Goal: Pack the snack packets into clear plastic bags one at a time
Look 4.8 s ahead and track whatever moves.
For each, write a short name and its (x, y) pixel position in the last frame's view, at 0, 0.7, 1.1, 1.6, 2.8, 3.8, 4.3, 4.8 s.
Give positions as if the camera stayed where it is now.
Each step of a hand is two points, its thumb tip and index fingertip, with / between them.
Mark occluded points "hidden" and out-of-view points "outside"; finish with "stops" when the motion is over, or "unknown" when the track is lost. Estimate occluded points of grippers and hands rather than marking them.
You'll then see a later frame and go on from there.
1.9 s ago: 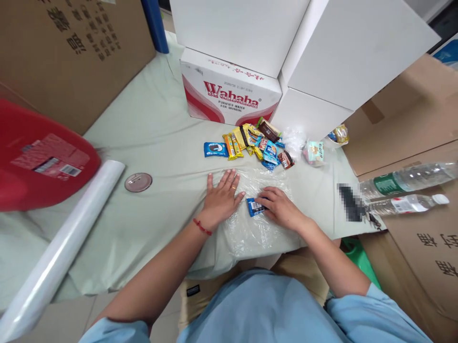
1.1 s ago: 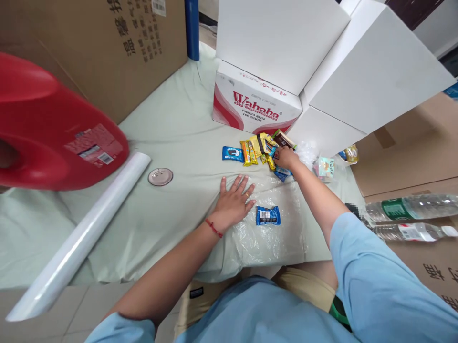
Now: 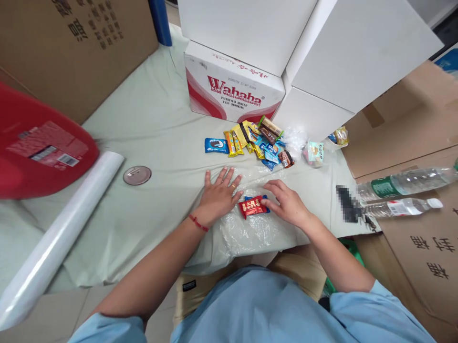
clear plastic bag: (252, 219) (252, 219) (252, 219) (252, 219) (252, 219) (252, 219) (261, 204) (261, 194)
red snack packet: (254, 207) (254, 205) (256, 201) (259, 200) (250, 206) (261, 201) (267, 198) (267, 198)
left hand: (241, 191)/(241, 177) (241, 191)/(241, 177) (241, 191)/(241, 177) (237, 188)/(239, 173) (217, 231)/(222, 231) (208, 237)/(223, 229) (219, 234)/(226, 220) (222, 213)/(221, 214)
right hand: (264, 201)/(260, 189) (260, 213)/(250, 198) (262, 207)/(251, 194) (263, 208)/(257, 192) (260, 214)/(248, 204) (264, 206)/(259, 199) (276, 223)/(274, 215) (288, 206)/(284, 207)

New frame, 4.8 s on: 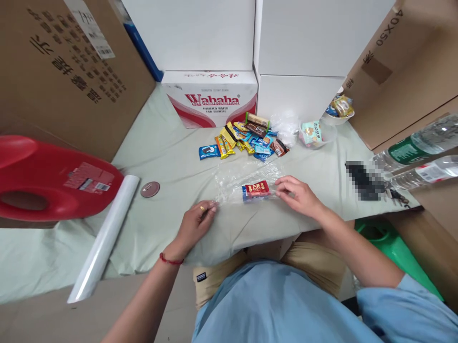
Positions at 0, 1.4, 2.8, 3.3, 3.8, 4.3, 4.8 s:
clear plastic bag: (249, 186) (248, 185) (237, 189) (256, 190) (261, 193) (239, 191) (244, 185)
red snack packet: (257, 189) (257, 192) (248, 189) (255, 190) (246, 188) (238, 191) (246, 193)
left hand: (215, 209)/(217, 210) (255, 199)/(262, 191) (219, 175)/(217, 176) (254, 196)/(259, 192) (255, 210)/(262, 190) (249, 215)/(252, 200) (240, 224)/(247, 220)
right hand: (277, 193)/(275, 195) (260, 174)/(256, 174) (258, 199)/(243, 194) (258, 204)/(250, 204) (277, 195)/(276, 195) (241, 182)/(238, 185) (245, 184)/(243, 182)

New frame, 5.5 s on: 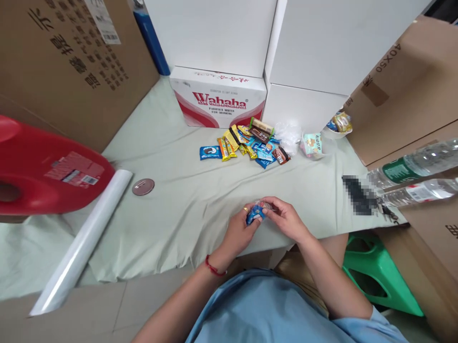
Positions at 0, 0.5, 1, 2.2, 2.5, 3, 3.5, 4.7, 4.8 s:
clear plastic bag: (256, 212) (343, 148) (320, 141) (324, 141) stops
dark blue cookie packet: (255, 213) (343, 148) (320, 141) (324, 141) stops
clear plastic bag: hidden hidden hidden (285, 129) (255, 181) (268, 182) (256, 180) (250, 199) (250, 197)
left hand: (263, 216)/(262, 206) (205, 233)/(205, 227) (209, 237)/(214, 233) (213, 211)/(220, 208) (248, 179)/(244, 174) (234, 174)/(235, 182) (243, 178)/(242, 186) (211, 163)/(225, 163) (220, 171)/(221, 171)
right hand: (263, 209)/(259, 202) (351, 139)/(346, 138) (318, 139)/(316, 136) (296, 131)/(292, 137) (266, 183)/(271, 184) (278, 190)/(281, 191) (278, 191)/(280, 194) (279, 221)/(280, 215) (282, 219)/(284, 215)

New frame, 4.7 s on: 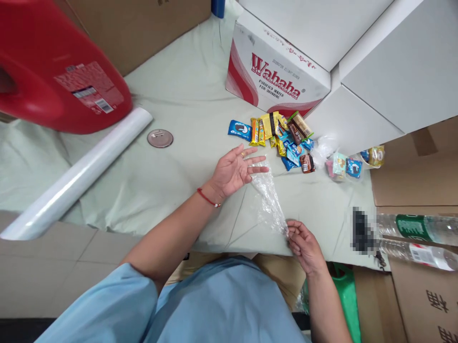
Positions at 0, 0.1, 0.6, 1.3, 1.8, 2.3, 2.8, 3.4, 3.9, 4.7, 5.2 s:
clear plastic bag: (268, 198) (268, 195) (268, 189) (275, 194) (293, 194) (252, 203) (266, 207) (267, 211) (259, 211) stops
dark blue cookie packet: (288, 163) (288, 163) (288, 163) (288, 163) (288, 163) (288, 163) (288, 163) (288, 163) (291, 167) (267, 198) (268, 199)
left hand: (249, 147)/(259, 151) (255, 160)/(254, 159) (249, 158)/(253, 169) (266, 190)/(264, 176) (258, 183)/(258, 185) (221, 213)/(220, 212) (253, 197)/(250, 183) (246, 203)/(252, 185) (245, 206)/(251, 189) (238, 187)/(242, 171) (238, 188)/(244, 172)
right hand: (288, 231)/(287, 223) (290, 229)/(290, 225) (272, 216)/(267, 216) (295, 211)/(296, 213) (319, 232)/(319, 233) (270, 205)/(268, 191) (276, 202)/(277, 186) (304, 192)/(293, 184) (294, 173)/(291, 163) (268, 205)/(262, 188) (281, 130)/(285, 127)

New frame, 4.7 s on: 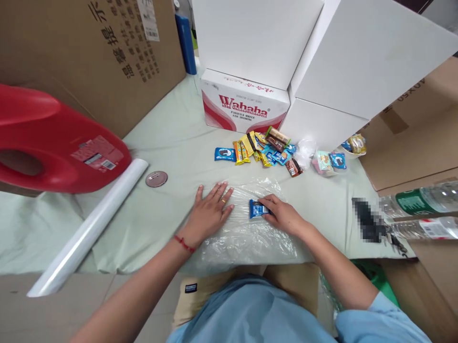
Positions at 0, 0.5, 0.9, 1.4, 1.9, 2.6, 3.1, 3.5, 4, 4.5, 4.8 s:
dark blue cookie packet: (259, 209) (257, 209) (257, 209) (257, 209) (257, 209) (257, 209) (257, 209) (257, 209) (250, 210) (259, 208) (240, 213)
light blue snack packet: hidden hidden hidden hidden (273, 131) (258, 188) (271, 207) (263, 206) (256, 208) (268, 204) (245, 210)
yellow packet with black stripe: (250, 143) (250, 143) (231, 163) (274, 157) (275, 162) stops
right hand: (264, 215)/(256, 201) (260, 145)/(264, 141) (238, 170)/(233, 162) (276, 158)/(279, 145) (282, 131)/(280, 128) (267, 185)/(267, 184) (278, 198)/(278, 204) (263, 213)/(261, 191) (260, 217)/(252, 199) (267, 217)/(262, 194) (248, 221)/(243, 203)

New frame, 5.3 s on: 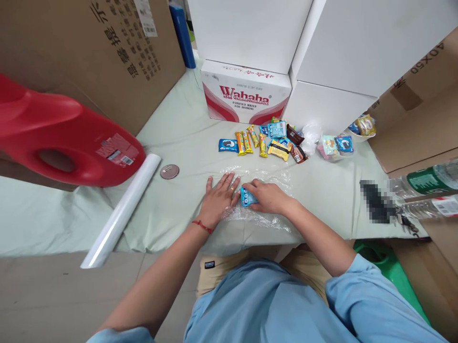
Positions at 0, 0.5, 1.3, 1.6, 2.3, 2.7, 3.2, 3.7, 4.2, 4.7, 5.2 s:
clear plastic bag: (256, 205) (256, 205) (256, 205) (261, 198) (257, 192) (255, 189) (262, 190) (268, 191) (267, 192) (258, 194) (253, 193)
light blue snack packet: (248, 196) (254, 197) (258, 195) (258, 195) (258, 195) (258, 195) (258, 195) (261, 193) (262, 193) (256, 192) (254, 193)
left hand: (239, 192)/(240, 178) (240, 192)/(240, 178) (222, 206)/(231, 198) (226, 213)/(229, 194) (234, 223)/(226, 193) (222, 197)/(225, 197) (239, 230)/(248, 225) (254, 204)/(259, 191) (254, 205)/(260, 192) (231, 196)/(239, 191) (238, 193)/(247, 187)
right hand: (252, 205)/(243, 188) (257, 207)/(248, 188) (280, 226)/(278, 209) (282, 224)/(274, 222) (284, 195)/(275, 195) (281, 191)/(279, 193) (279, 189)/(286, 196) (285, 175)/(284, 176) (260, 174)/(259, 174) (263, 207)/(247, 202) (263, 208)/(245, 202)

